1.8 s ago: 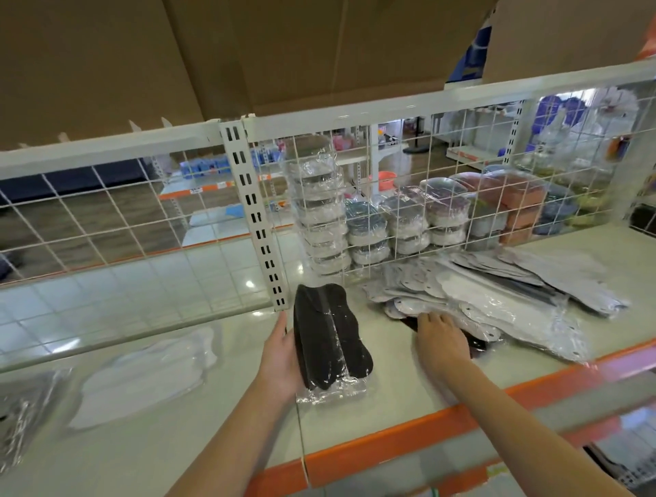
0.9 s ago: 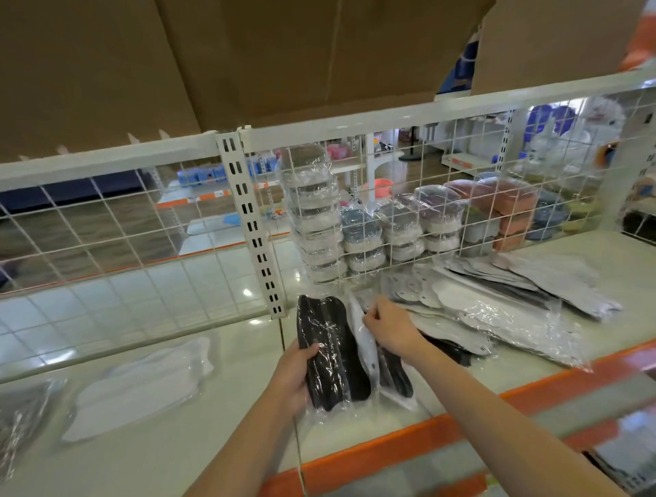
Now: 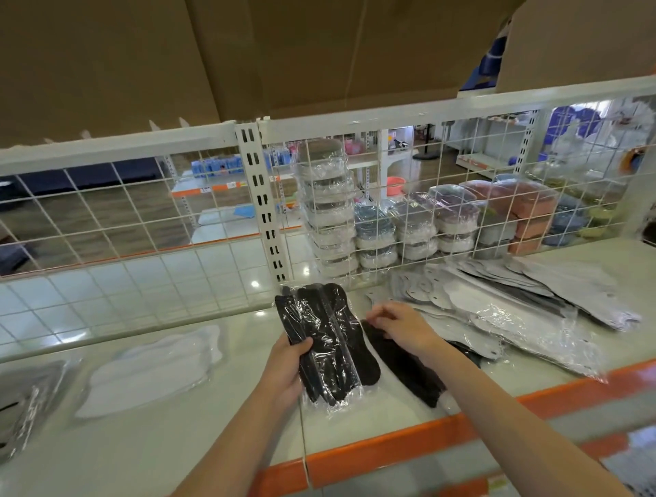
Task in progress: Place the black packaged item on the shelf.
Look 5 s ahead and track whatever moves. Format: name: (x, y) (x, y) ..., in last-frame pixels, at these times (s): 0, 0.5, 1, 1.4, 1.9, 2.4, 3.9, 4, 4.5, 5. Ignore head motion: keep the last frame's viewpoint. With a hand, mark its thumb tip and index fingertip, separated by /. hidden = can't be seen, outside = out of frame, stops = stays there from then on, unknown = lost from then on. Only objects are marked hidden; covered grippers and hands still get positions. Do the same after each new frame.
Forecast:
bundle of black masks in clear wrappers: (328, 345) (318, 346) (298, 316) (261, 321) (280, 350) (281, 363) outside outside outside outside
left hand: (314, 343)/(317, 328) (303, 345)/(309, 330) (295, 316)/(296, 301) (262, 305)/(260, 301) (254, 359)/(232, 335) (256, 371)/(226, 346) outside outside outside outside/(4, 419)
right hand: (373, 319)/(361, 322) (384, 328)/(390, 333) (320, 321)/(326, 295) (313, 334)/(322, 329) (332, 343)/(334, 319) (329, 349)/(327, 328) outside outside outside (56, 372)/(53, 357)

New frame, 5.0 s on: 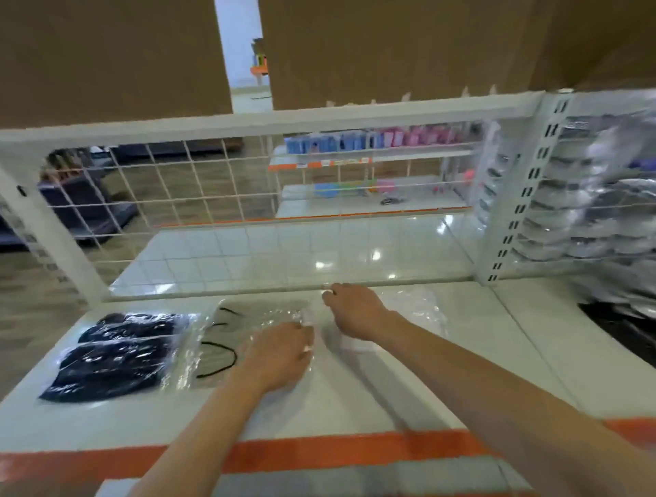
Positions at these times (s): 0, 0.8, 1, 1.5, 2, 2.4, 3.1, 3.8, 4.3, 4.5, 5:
bundle of black masks in clear wrappers: (625, 330) (604, 332) (590, 337) (548, 337) (548, 330) (543, 333) (539, 332) (539, 334) (559, 331) (541, 319) (543, 303)
left hand: (310, 341)/(306, 339) (600, 349)/(613, 351) (632, 334)/(629, 345) (578, 329)/(586, 322) (588, 330)/(574, 320) (583, 327)/(577, 320) (583, 333)/(576, 323) (585, 336)/(577, 326) (604, 308)/(613, 320) (598, 321)/(586, 310) (591, 283)/(588, 274)
right hand: (336, 308)/(323, 295) outside (643, 338)/(643, 336) outside (637, 333)/(625, 337) outside outside outside (639, 352)/(634, 355) (629, 324)/(618, 305) (609, 325)/(598, 301)

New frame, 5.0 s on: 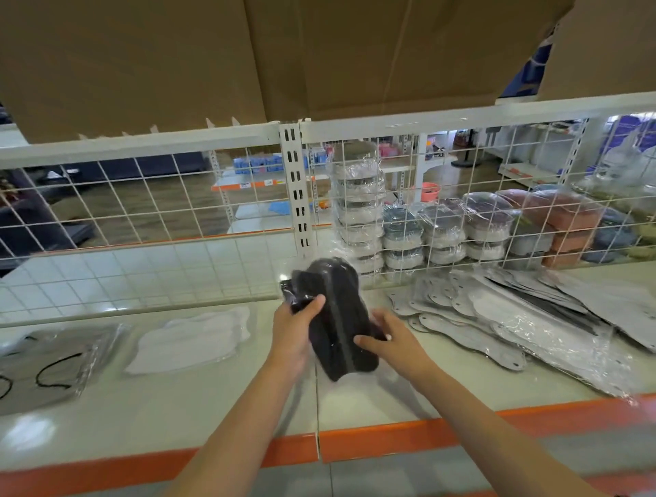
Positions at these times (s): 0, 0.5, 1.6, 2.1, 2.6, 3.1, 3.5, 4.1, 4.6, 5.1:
bundle of black masks in clear wrappers: (334, 318) (348, 327) (340, 357) (335, 343) (237, 323) outside outside outside hidden hidden
left hand: (326, 299)/(324, 291) (293, 316)/(277, 297) (312, 370)/(302, 354) (303, 362)/(293, 342) (204, 343)/(193, 331) outside outside outside (174, 372)/(194, 358) (367, 370)/(372, 358)
right hand: (353, 339)/(362, 315) (392, 323)/(396, 300) (382, 349)/(384, 327) (379, 336)/(376, 319) (288, 325)/(294, 306) (17, 397)/(21, 383) outside outside (228, 353)/(233, 334) (441, 338)/(435, 323)

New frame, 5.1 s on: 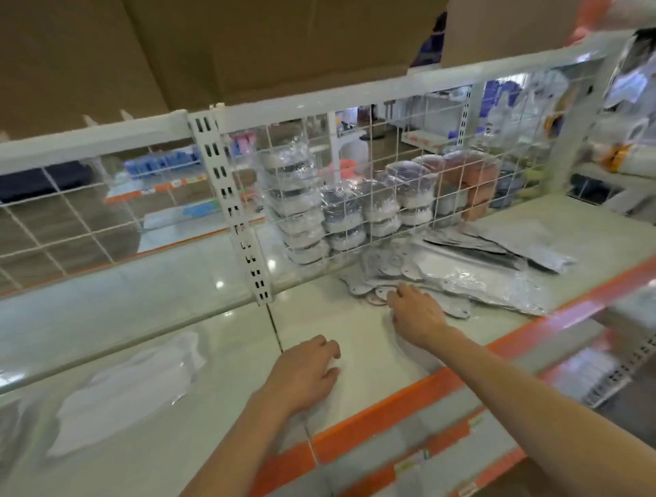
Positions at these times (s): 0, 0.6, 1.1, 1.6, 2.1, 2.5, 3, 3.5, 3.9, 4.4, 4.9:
bundle of black masks in clear wrappers: hidden hidden hidden (373, 299) (348, 358) (339, 368) (339, 375) (326, 358) (293, 320) (363, 316) (344, 317)
wrapped beige mask with black ear loops: hidden hidden hidden (385, 287) (366, 307) (343, 327) (343, 332) (381, 342) stops
left hand: (340, 360)/(341, 345) (387, 321)/(386, 311) (362, 316)/(358, 311) (360, 290)/(362, 284) (355, 288)/(315, 287) (342, 307)/(342, 308) (340, 317)/(342, 306) (330, 338)/(294, 337) (278, 312)/(279, 310) (338, 291)/(351, 295) (327, 311)/(331, 297)
right hand: (398, 307)/(389, 294) (437, 271)/(433, 254) (414, 279)/(414, 269) (371, 273)/(382, 274) (373, 274)/(379, 278) (405, 281)/(408, 259) (397, 250)/(397, 257) (402, 260)/(404, 264) (388, 299)/(392, 298) (361, 280)/(366, 280) (417, 276)/(409, 274)

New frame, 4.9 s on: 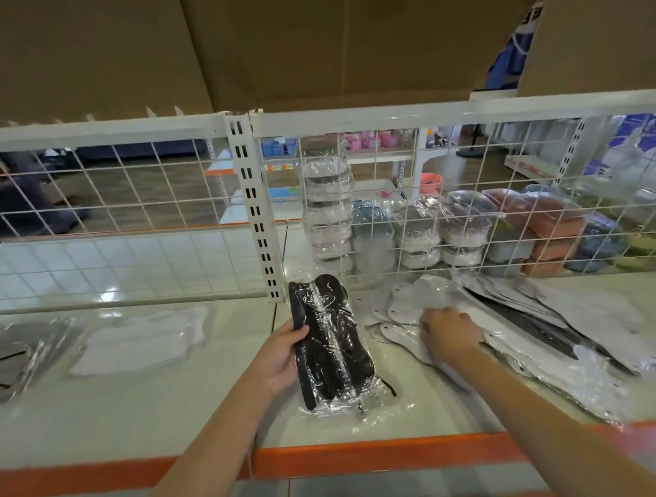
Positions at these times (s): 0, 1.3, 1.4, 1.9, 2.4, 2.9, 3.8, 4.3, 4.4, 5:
bundle of black masks in clear wrappers: (331, 343) (326, 337) (327, 336) (302, 324) (246, 312) (249, 298) (262, 366) (35, 400) outside outside
left hand: (314, 332)/(325, 319) (317, 337)/(322, 318) (317, 334)/(322, 313) (292, 317)/(296, 305) (245, 304)/(245, 294) (198, 297)/(187, 283) (222, 375)/(213, 364) outside outside outside
right hand: (432, 325)/(427, 319) (382, 295)/(382, 304) (374, 281)/(371, 284) (300, 310)/(321, 287) (288, 334)/(301, 328) (297, 295)/(296, 276) (308, 363)/(308, 338) (93, 377)/(116, 378) (23, 396)/(58, 390) outside

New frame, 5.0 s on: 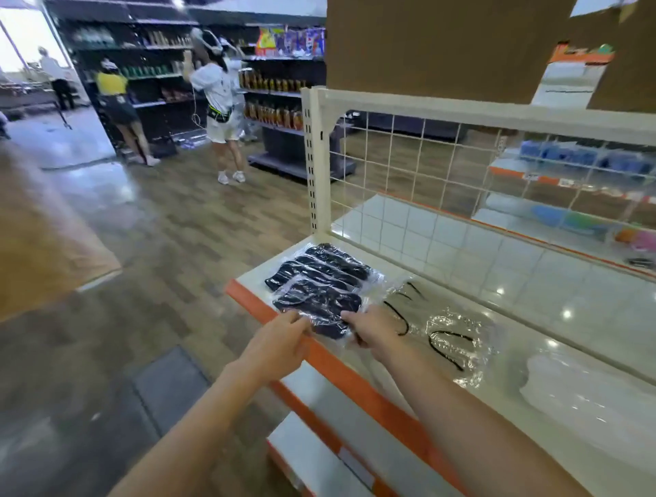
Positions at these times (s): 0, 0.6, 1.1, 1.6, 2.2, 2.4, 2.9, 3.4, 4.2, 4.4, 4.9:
bundle of black masks in clear wrappers: (318, 304) (299, 294) hidden hidden hidden hidden hidden hidden hidden hidden hidden
left hand: (305, 337)/(309, 333) (406, 357)/(411, 350) outside outside outside outside outside outside outside outside outside
right hand: (346, 316)/(355, 321) (424, 320)/(426, 315) outside outside unknown

